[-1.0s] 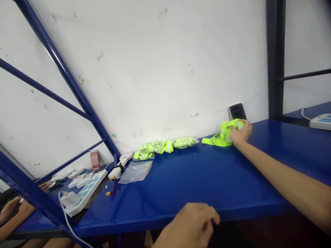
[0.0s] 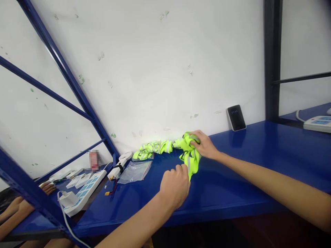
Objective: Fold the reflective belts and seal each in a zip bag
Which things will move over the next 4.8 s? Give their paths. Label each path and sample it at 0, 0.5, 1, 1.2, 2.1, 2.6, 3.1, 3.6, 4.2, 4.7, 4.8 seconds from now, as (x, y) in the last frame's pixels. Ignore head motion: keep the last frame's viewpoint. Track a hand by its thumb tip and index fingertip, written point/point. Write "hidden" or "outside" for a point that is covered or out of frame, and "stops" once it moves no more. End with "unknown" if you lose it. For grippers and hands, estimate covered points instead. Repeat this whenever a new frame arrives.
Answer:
neon yellow reflective belt: (191, 154) (183, 164) (172, 148) (171, 146) (175, 147) (177, 151) (177, 152) (181, 152) (180, 152) (184, 145) (185, 146)
clear zip bag: (135, 172) (135, 172) (135, 172) (135, 172) (135, 172) (135, 172) (135, 172) (135, 172) (135, 169) (168, 160) (167, 160)
left hand: (186, 177)/(183, 172) (168, 151)/(171, 152) unknown
right hand: (192, 142)/(188, 136) (188, 159)/(181, 151) (178, 143)/(178, 138) (179, 141)/(179, 137) (177, 147)/(174, 142) (179, 150)/(172, 146) (179, 157)/(173, 155) (181, 151)/(179, 149) (183, 145)/(183, 143) (189, 141)/(192, 139) (189, 141)/(192, 138)

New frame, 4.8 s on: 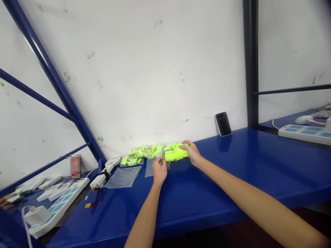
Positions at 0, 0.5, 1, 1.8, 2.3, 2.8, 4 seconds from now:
neon yellow reflective belt: (175, 152) (177, 152) (174, 155) (173, 162) (168, 160) (154, 170) (161, 171)
clear zip bag: (156, 167) (158, 163) (155, 173) (155, 173) (155, 173) (156, 171) (164, 171)
left hand: (166, 158)/(167, 161) (175, 163)/(174, 158) (175, 165)/(165, 150) (181, 170)/(171, 153) (174, 164)/(168, 155) (173, 168)/(171, 160) (177, 167)/(174, 165)
right hand: (180, 147)/(183, 144) (182, 146)/(183, 145) (178, 148)/(178, 148) (172, 158)/(172, 153) (175, 155)/(173, 151) (173, 174)/(171, 174) (177, 168)/(176, 167)

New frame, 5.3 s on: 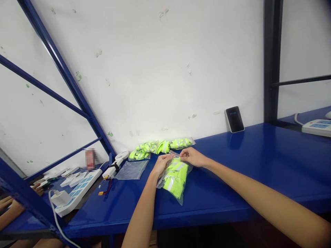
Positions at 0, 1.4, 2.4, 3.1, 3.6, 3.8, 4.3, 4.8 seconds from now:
neon yellow reflective belt: (175, 178) (179, 181) (181, 185) (185, 187) (188, 187) (187, 186) (188, 188) (194, 182)
clear zip bag: (175, 178) (178, 182) (181, 186) (185, 188) (188, 187) (188, 187) (189, 188) (194, 183)
left hand: (174, 157)/(176, 158) (177, 156)/(177, 159) (177, 162)/(176, 165) (180, 166)/(178, 169) (181, 165)/(182, 170) (182, 166)/(182, 170) (182, 166)/(179, 172) (175, 156)/(176, 165)
right hand: (181, 160)/(180, 160) (177, 157)/(179, 159) (180, 160)/(182, 163) (182, 163)/(184, 165) (184, 165)/(185, 166) (186, 165)/(186, 167) (185, 165)/(185, 168) (195, 162)/(197, 165)

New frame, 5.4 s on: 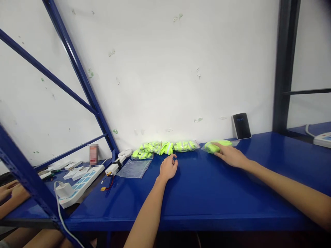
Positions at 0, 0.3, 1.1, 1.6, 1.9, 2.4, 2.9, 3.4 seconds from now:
neon yellow reflective belt: (217, 146) (208, 141) stops
clear zip bag: (219, 146) (209, 141) stops
neon yellow reflective belt: (167, 148) (167, 148) (162, 150) (171, 169) (186, 166) (185, 171) (185, 171) (196, 174)
left hand: (176, 161)/(177, 158) (177, 162)/(178, 161) (151, 155)/(152, 152) (158, 153)/(162, 152) (179, 162)/(182, 159) (182, 171)/(183, 159) (181, 164)/(174, 148) (186, 164)/(179, 147)
right hand: (215, 152)/(212, 142) (204, 150)/(201, 142) (164, 158)/(162, 149) (182, 177)/(172, 169) (192, 172)/(182, 159) (190, 158)/(187, 152) (195, 169)/(184, 159) (192, 151)/(189, 147)

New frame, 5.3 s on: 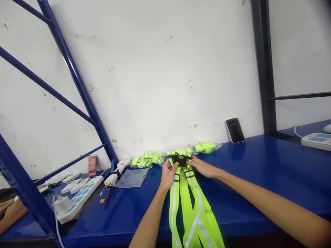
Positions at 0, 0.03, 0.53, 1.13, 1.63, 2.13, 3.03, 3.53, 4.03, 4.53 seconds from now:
neon yellow reflective belt: (187, 189) (187, 189) (187, 190) (186, 186) (188, 182) (190, 184) (190, 187) stops
left hand: (178, 163)/(176, 159) (178, 163)/(176, 160) (175, 162)/(176, 159) (171, 159)/(167, 153) (173, 152)/(170, 154) (175, 156)/(180, 157) (176, 160)/(176, 154) (173, 156)/(173, 157) (175, 156)/(173, 154) (177, 156)/(177, 155)

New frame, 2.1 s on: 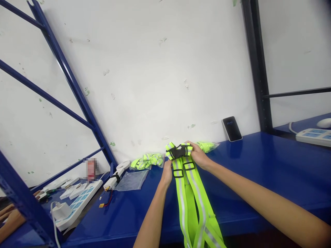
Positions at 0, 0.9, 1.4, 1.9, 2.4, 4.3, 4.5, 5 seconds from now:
left hand: (173, 157)/(178, 158) (174, 161)/(174, 155) (171, 157)/(171, 158) (173, 157)/(171, 155) (175, 157)/(175, 156) unknown
right hand: (187, 154)/(182, 148) (186, 160)/(182, 156) (182, 162)/(180, 159) (180, 158)/(179, 161) (182, 156)/(180, 156) (182, 164)/(181, 148) (186, 162)/(183, 152) (181, 164)/(181, 159)

